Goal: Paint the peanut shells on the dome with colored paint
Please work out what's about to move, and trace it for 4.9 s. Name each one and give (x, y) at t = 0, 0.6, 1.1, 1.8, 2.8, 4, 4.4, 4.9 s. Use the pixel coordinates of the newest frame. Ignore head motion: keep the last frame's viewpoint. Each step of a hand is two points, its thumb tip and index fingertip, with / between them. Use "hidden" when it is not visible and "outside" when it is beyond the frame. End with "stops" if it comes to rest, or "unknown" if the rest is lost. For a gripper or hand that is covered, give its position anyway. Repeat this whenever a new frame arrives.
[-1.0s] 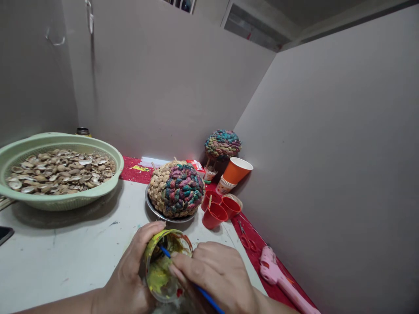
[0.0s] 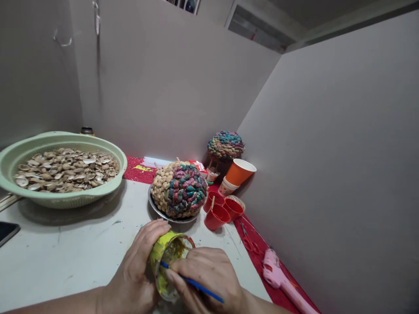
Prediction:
clear plastic cup smeared with yellow-green paint: (171, 263) (163, 238) (161, 236) (162, 240) (163, 239) (164, 244) (162, 241) (168, 257)
thin blue paintbrush: (189, 280) (223, 226) (218, 236) (201, 240) (201, 244) (204, 247) (235, 249) (226, 271)
left hand: (171, 266)/(168, 231) (165, 257)/(161, 221) (163, 258)/(161, 224) (164, 263)/(162, 232) (163, 259)/(161, 228) (167, 267)/(161, 224) (160, 261)/(159, 221) (168, 263)/(163, 226)
right hand: (174, 275)/(169, 283) (211, 219)/(213, 241) (200, 232)/(195, 224) (192, 237)/(185, 231) (193, 236)/(184, 236) (193, 236)/(184, 238) (216, 237)/(210, 243) (211, 260)/(207, 275)

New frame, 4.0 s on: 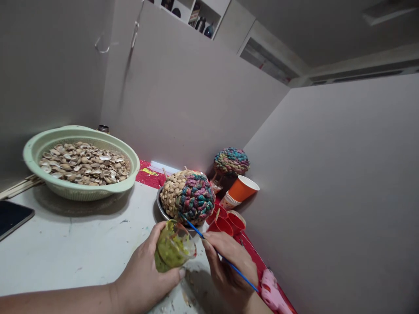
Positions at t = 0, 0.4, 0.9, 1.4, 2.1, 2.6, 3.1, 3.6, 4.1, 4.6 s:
clear plastic cup smeared with yellow-green paint: (174, 247) (172, 244) (181, 259) (182, 266) (177, 250) (181, 258) (184, 265) (178, 251) (166, 234) (165, 234)
thin blue paintbrush: (219, 253) (251, 258) (246, 276) (210, 286) (232, 256) (216, 278) (212, 286) (217, 252) (220, 246) (217, 253)
left hand: (177, 269)/(171, 227) (169, 264)/(170, 224) (178, 266)/(178, 228) (175, 261)/(183, 237) (176, 261)/(173, 224) (177, 266)/(182, 232) (172, 265)/(184, 237) (174, 264)/(177, 227) (167, 248)/(164, 222) (167, 250)/(163, 223)
right hand: (206, 242)/(200, 242) (231, 245)/(227, 250) (230, 265)/(227, 279) (199, 273)/(195, 283) (223, 249)/(219, 262) (204, 266)/(196, 262) (197, 276)/(184, 274) (213, 245)/(210, 263) (209, 238)/(204, 238) (205, 243)/(200, 245)

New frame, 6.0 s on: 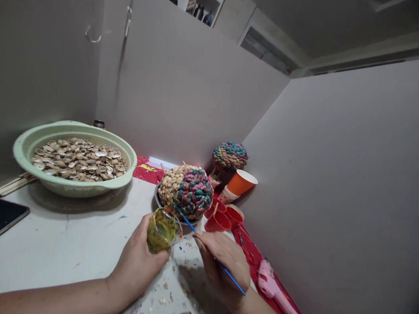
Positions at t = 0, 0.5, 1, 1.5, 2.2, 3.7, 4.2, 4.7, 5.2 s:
clear plastic cup smeared with yellow-green paint: (164, 231) (164, 232) (164, 232) (164, 231) (164, 232) (165, 233) (164, 235) (168, 239) (173, 253)
thin blue paintbrush: (209, 249) (207, 250) (204, 241) (209, 248) (199, 236) (193, 249) (195, 249) (253, 268) (214, 290)
left hand: (162, 249)/(162, 222) (162, 250)/(162, 223) (162, 250)/(162, 222) (163, 251)/(162, 220) (161, 254)/(162, 223) (161, 257)/(164, 226) (161, 256)/(162, 225) (167, 249)/(163, 214) (166, 252)/(170, 220)
right hand: (200, 243)/(193, 239) (200, 240)/(191, 238) (197, 235)/(188, 231) (200, 239)/(192, 230) (191, 228)/(183, 224) (188, 238)/(176, 239) (190, 240)/(180, 245) (237, 260)/(228, 264) (207, 284)/(191, 271)

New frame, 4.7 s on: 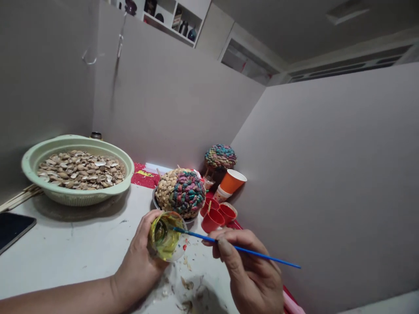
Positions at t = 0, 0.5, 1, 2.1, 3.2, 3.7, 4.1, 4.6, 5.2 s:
clear plastic cup smeared with yellow-green paint: (168, 236) (172, 247) (176, 253) (174, 244) (177, 250) stops
thin blue paintbrush: (233, 247) (206, 270) (201, 274) (218, 232) (197, 234) (200, 234) (203, 235) (206, 195) (211, 189)
left hand: (167, 246)/(162, 214) (166, 248)/(167, 218) (167, 252)/(174, 226) (171, 266)/(176, 233) (169, 276)/(177, 245) (169, 276)/(177, 246) (170, 276)/(177, 247) (170, 277)/(177, 248) (171, 277)/(178, 243)
right hand: (221, 242)/(215, 246) (200, 266)/(186, 256) (189, 271)/(178, 268) (207, 229)/(204, 227) (191, 230)/(183, 229) (193, 230)/(185, 230) (193, 230)/(188, 232) (196, 193)/(196, 198) (198, 188)/(198, 193)

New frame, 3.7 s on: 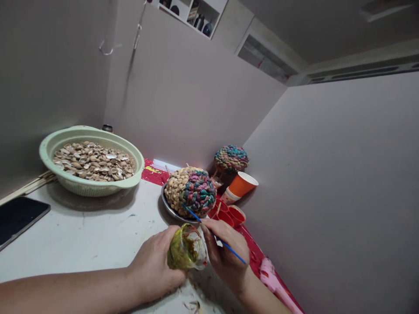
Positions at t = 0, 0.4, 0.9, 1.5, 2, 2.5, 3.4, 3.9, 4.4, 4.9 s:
clear plastic cup smeared with yellow-green paint: (187, 248) (188, 248) (187, 250) (187, 250) (183, 239) (186, 242) (198, 275) (196, 270) (194, 265) (194, 256)
thin blue paintbrush: (215, 235) (218, 236) (223, 195) (229, 189) (254, 203) (282, 252) (242, 281) (233, 280) (230, 280) (237, 283)
left hand: (178, 273)/(187, 244) (180, 273)/(187, 245) (180, 275)/(187, 246) (181, 275)/(188, 241) (184, 258)/(183, 221) (187, 255)/(184, 220) (192, 278)/(194, 236) (188, 273)/(193, 237) (188, 269)/(192, 232) (192, 264)/(192, 223)
right hand: (207, 230)/(199, 230) (207, 230)/(202, 231) (213, 193)/(211, 197) (215, 187)/(214, 192) (237, 196)/(235, 201) (265, 246)/(261, 249) (238, 273)/(222, 272) (219, 273)/(213, 285) (216, 271)/(210, 282) (223, 264)/(215, 262)

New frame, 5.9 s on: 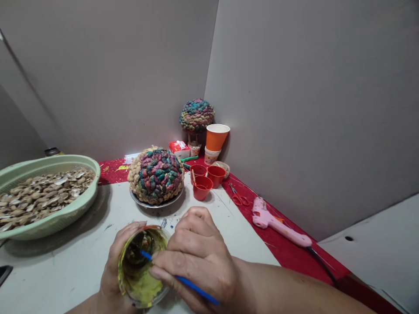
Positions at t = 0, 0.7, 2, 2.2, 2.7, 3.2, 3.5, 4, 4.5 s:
clear plastic cup smeared with yellow-green paint: (145, 266) (146, 234) (155, 241) stops
thin blue paintbrush: (175, 277) (178, 211) (169, 225) (169, 229) (167, 231) (169, 229) (158, 223) (159, 228) (162, 226)
left hand: (154, 273)/(133, 233) (153, 243)/(138, 216) (158, 266)/(159, 224) stops
right hand: (156, 267)/(156, 268) (173, 202)/(177, 215) (163, 217)/(153, 221) (162, 218)/(150, 222) (160, 221)/(152, 226) (164, 222)/(154, 227) (157, 217)/(144, 218) (156, 220)/(144, 222) (156, 218)/(147, 222)

